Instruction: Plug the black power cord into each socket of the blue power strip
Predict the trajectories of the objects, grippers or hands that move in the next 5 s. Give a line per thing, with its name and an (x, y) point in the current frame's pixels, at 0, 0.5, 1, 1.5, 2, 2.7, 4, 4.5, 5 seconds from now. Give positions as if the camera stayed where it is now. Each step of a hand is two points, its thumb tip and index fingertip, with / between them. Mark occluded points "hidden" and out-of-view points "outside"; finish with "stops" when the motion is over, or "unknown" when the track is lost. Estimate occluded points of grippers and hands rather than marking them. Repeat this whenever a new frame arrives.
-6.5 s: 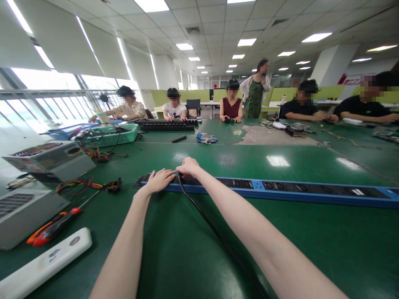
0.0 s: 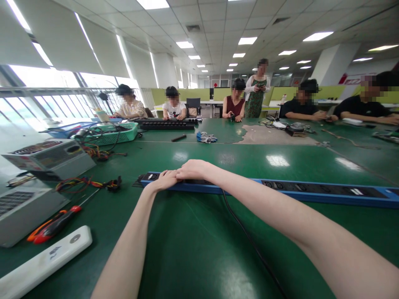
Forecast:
black power cord: (239, 223) (239, 222) (244, 223) (245, 223) (247, 223) (248, 224) (244, 226) (285, 232) (249, 236)
left hand: (180, 177)/(184, 175) (180, 178)/(185, 175) (194, 190)/(194, 176) (196, 190)/(194, 175) (195, 191)/(194, 176) (195, 190)/(194, 175) (196, 190)/(196, 174) (215, 183)/(216, 174) (222, 187)/(227, 183)
right hand: (182, 178)/(182, 179) (184, 173)/(183, 174) (193, 176)/(188, 176) (193, 179)/(192, 179) (195, 178)/(191, 179) (191, 180)/(191, 180) (199, 163)/(196, 164) (240, 174)/(237, 170) (230, 172)/(234, 174)

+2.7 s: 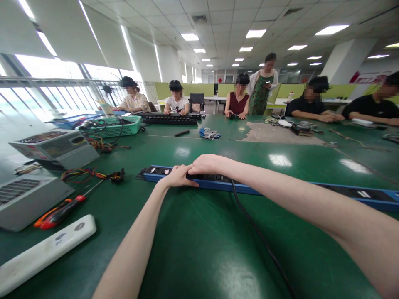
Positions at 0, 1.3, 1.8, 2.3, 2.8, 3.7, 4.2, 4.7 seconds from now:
black power cord: (251, 221) (247, 222) (288, 231) (250, 233) (243, 236) (244, 240) (248, 246) (249, 243)
left hand: (197, 185)/(197, 170) (199, 185)/(199, 169) (218, 179)/(220, 170) (225, 183)/(230, 179) stops
right hand: (194, 174)/(194, 175) (203, 157)/(199, 159) (244, 171)/(242, 166) (234, 169)/(238, 171) (230, 171)/(234, 172) (231, 172)/(235, 171) stops

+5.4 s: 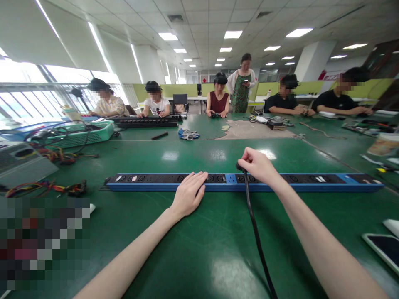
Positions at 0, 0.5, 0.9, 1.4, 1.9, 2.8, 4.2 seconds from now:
black power cord: (254, 226) (242, 236) (244, 238) (245, 238) (279, 230) (285, 242) (291, 241)
left hand: (204, 188)/(211, 176) (211, 194)/(222, 181) (210, 195)/(222, 181) (233, 193)/(234, 174) stops
right hand: (240, 162)/(244, 162) (231, 174)/(234, 173) (230, 174)/(233, 173) (232, 174)/(235, 174) (259, 153)/(260, 153) (267, 174)/(270, 173) (265, 175)/(267, 174)

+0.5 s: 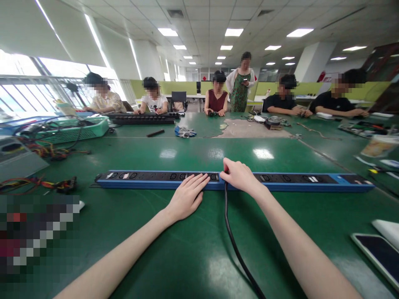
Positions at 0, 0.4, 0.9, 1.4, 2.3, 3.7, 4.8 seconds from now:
black power cord: (231, 235) (233, 237) (233, 238) (266, 229) (273, 241) (279, 240) (323, 227)
left hand: (201, 192)/(213, 179) (201, 193)/(213, 180) (224, 192)/(226, 173) (225, 190)/(228, 171) stops
right hand: (223, 173)/(226, 172) (222, 173)/(225, 172) (224, 173)/(227, 172) (250, 152)/(252, 151) (258, 173)/(262, 173) (257, 175)/(259, 173) (293, 149)/(292, 147)

